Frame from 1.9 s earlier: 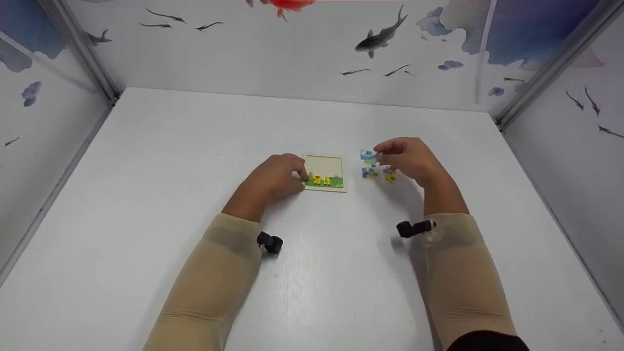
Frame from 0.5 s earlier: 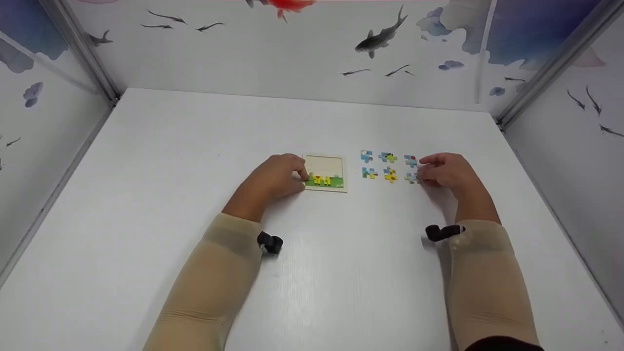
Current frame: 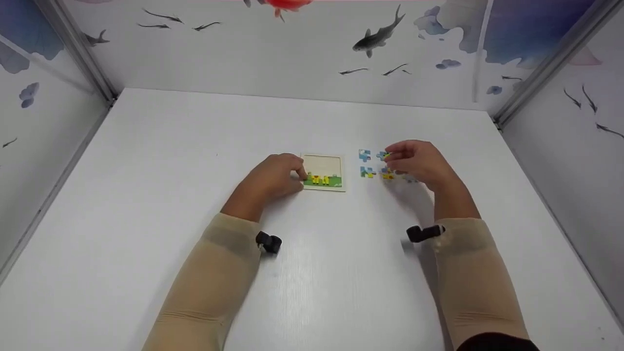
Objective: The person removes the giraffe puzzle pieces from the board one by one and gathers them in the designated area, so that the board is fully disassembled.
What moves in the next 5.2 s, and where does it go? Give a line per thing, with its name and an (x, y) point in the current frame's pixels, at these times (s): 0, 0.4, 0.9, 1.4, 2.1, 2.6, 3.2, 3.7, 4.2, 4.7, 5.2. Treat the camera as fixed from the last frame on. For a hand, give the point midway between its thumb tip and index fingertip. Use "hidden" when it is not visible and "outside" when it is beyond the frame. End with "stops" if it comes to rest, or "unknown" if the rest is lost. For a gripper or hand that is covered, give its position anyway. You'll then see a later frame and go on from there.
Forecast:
green and yellow corner puzzle piece: (308, 179) (308, 179) (308, 179) (308, 179) (309, 181) (308, 180) (313, 178) (337, 175) (368, 181) (369, 192) (369, 191)
right hand: (391, 160) (351, 157) (320, 167) (318, 179) (319, 183) (319, 180) (323, 173) (346, 170) (375, 179) (377, 186) (374, 180)

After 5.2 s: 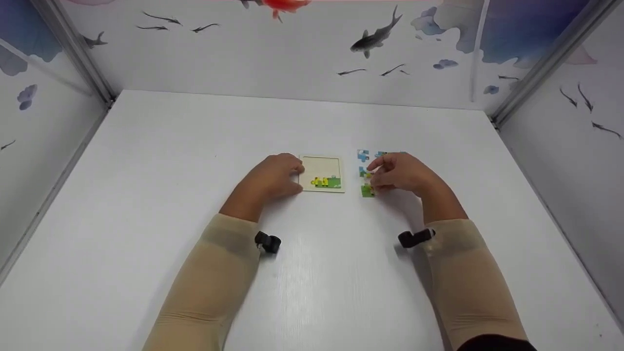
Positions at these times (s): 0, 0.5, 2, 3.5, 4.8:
yellow giraffe body puzzle piece: (321, 182) (321, 182) (321, 182) (325, 179) (390, 191)
right hand: (373, 179) (342, 171) (329, 186) (332, 176) (399, 187)

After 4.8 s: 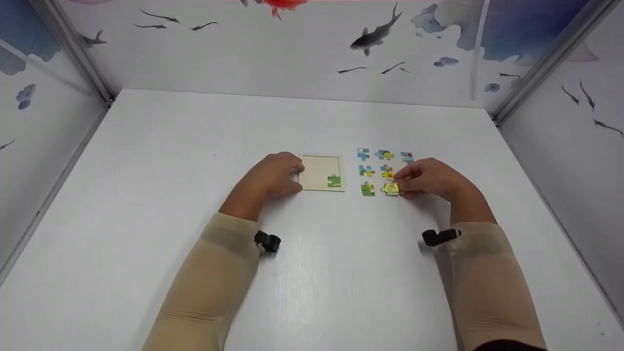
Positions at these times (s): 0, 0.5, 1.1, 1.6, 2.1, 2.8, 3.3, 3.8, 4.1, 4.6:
green corner puzzle piece: (334, 180) (334, 180) (334, 180) (334, 180) (334, 180) (334, 181) (333, 180) (334, 179) (353, 164) (400, 172)
right hand: (399, 185) (401, 183) (365, 170) (337, 173) (339, 181) (339, 183) (339, 183) (341, 176) (361, 162) (403, 168)

